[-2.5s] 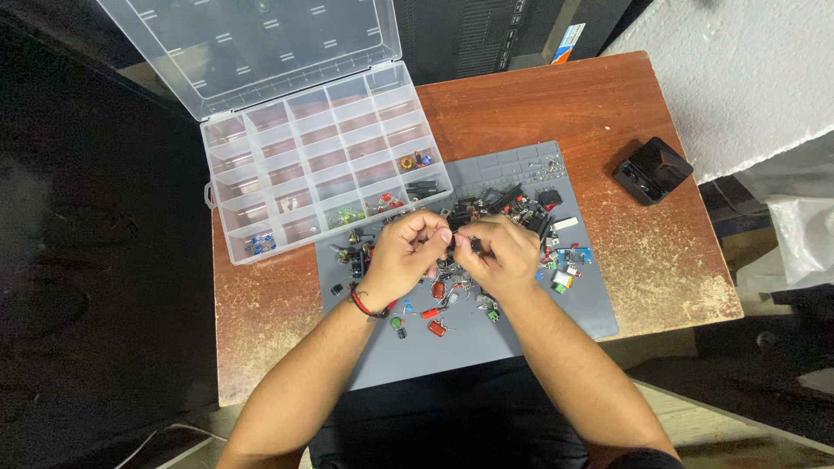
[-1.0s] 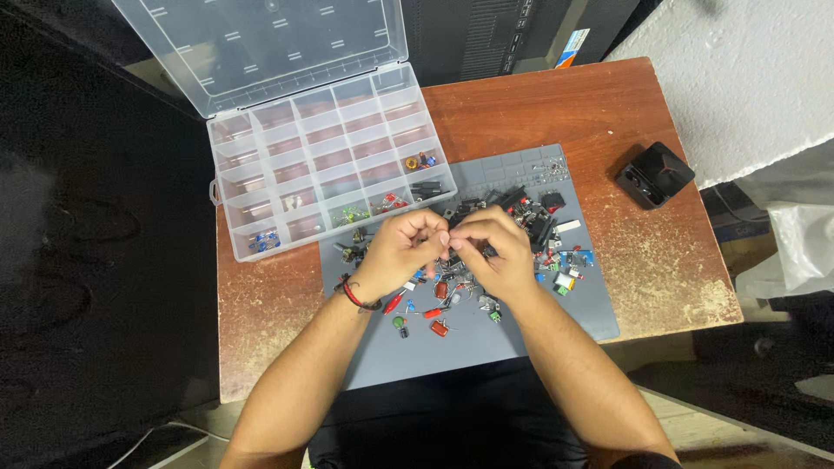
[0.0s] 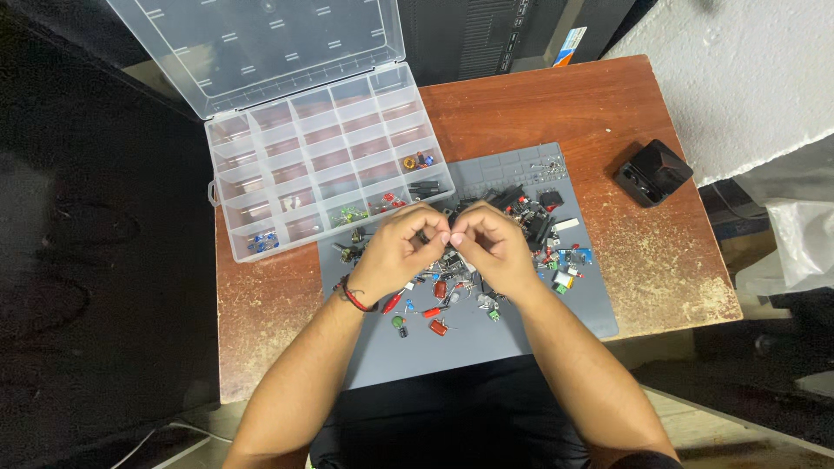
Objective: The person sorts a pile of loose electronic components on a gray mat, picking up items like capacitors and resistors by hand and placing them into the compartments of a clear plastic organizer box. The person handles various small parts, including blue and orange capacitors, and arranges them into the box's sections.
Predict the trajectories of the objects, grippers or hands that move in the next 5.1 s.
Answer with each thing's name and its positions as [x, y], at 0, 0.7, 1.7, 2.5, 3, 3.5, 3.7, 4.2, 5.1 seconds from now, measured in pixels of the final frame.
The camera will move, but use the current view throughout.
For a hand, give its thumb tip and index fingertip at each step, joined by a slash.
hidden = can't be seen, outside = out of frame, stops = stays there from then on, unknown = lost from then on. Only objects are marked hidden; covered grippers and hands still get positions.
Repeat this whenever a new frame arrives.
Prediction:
small component with thin wire leads: [451, 236] [371, 236] hidden hidden hidden hidden hidden hidden hidden
left hand: [446, 236]/[448, 232] [440, 231]/[437, 230] [408, 210]/[421, 193] [423, 216]/[419, 198] [431, 224]/[434, 211] [399, 209]/[402, 199] [365, 199]/[376, 186] [337, 192]/[355, 192] [397, 217]/[392, 201]
right hand: [451, 234]/[454, 237] [383, 239]/[379, 234] [504, 197]/[501, 181] [483, 263]/[481, 260] [509, 231]/[495, 225] [479, 246]/[473, 239] [470, 253]/[466, 241] [417, 294]/[420, 238] [409, 258]/[412, 222]

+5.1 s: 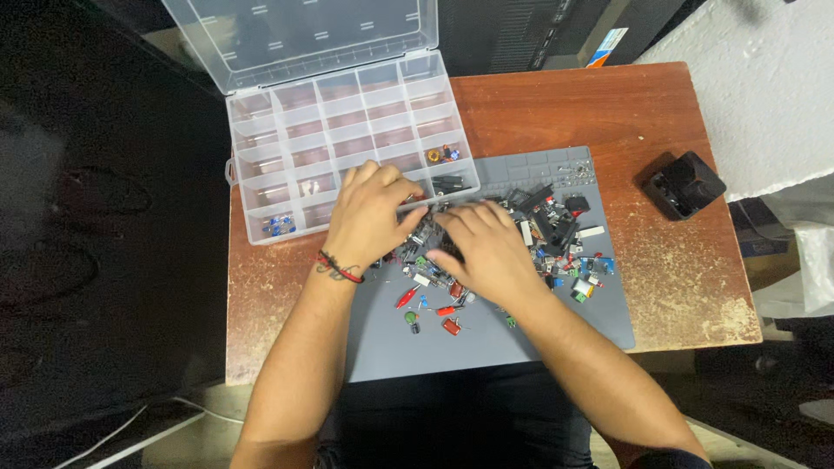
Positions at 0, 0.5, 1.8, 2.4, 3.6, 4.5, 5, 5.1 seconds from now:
left hand: [421, 211]/[418, 195] [420, 198]/[415, 204] [391, 172]/[390, 174] [395, 171]/[394, 174] [416, 190]/[409, 198] [446, 257]/[461, 253] [450, 280]/[465, 250] [449, 267]/[462, 249]
right hand: [429, 255]/[435, 217] [415, 272]/[419, 215] [397, 282]/[401, 224] [377, 311]/[360, 267] [404, 313]/[415, 252] [497, 298]/[501, 264] [507, 293]/[505, 274] [511, 290]/[510, 267]

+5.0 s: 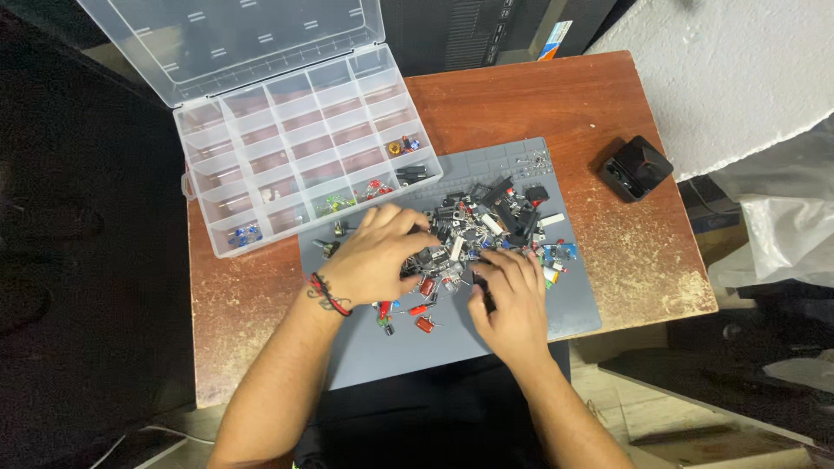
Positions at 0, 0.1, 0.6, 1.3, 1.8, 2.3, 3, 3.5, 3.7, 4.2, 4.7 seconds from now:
small component with thin wire leads: hidden hidden hidden [439, 266] [456, 241] [441, 221] [439, 224] [442, 231] stops
left hand: [418, 279]/[430, 248] [416, 266]/[427, 247] [437, 276]/[435, 266] [438, 265]/[431, 267] [452, 239]/[455, 234] [439, 225]/[441, 213] [432, 221]/[434, 219] [434, 229]/[439, 227] [440, 231]/[442, 222] [441, 227]/[442, 219] [445, 230]/[447, 218]
right hand: [475, 286]/[471, 268] [479, 283]/[475, 261] [484, 280]/[483, 261] [483, 280]/[482, 263] [452, 247]/[454, 231] [443, 222]/[445, 215] [445, 225]/[444, 218] [449, 229]/[445, 228] [455, 225]/[451, 224] stops

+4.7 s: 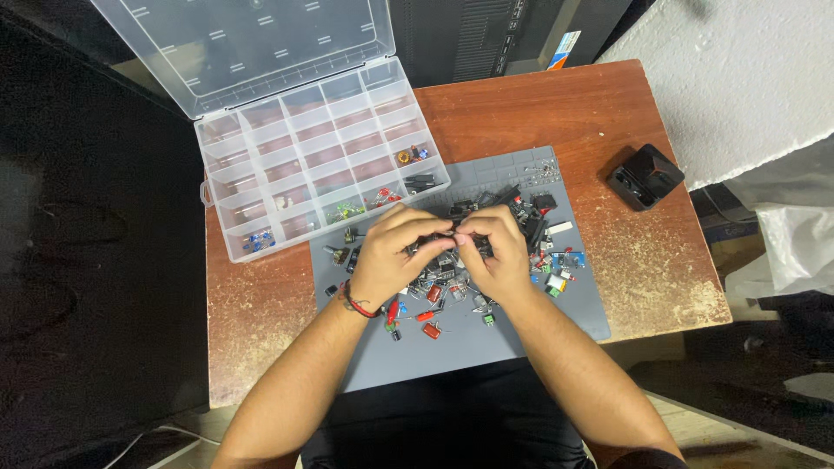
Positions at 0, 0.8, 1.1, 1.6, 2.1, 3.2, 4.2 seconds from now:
small component with thin wire leads: [455, 236] [452, 241] [453, 236] [446, 233] [447, 235] [448, 237] [297, 205]
left hand: [452, 237]/[453, 225] [447, 234]/[450, 235] [448, 234]/[449, 232] [439, 233]/[440, 227] [439, 232]/[444, 231] [437, 233]/[440, 234] [291, 216]/[296, 220]

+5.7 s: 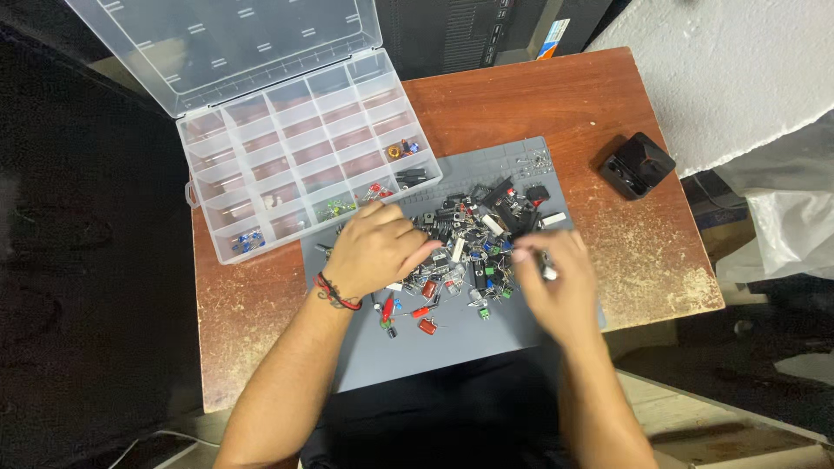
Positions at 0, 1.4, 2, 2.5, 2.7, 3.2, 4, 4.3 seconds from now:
right hand: [517, 250]/[516, 245] [536, 263]/[544, 234] [501, 251]/[512, 235] [514, 238]/[521, 224] [498, 231]/[506, 218] [507, 222]/[528, 191] [560, 215]/[555, 195] [556, 219]/[555, 211]

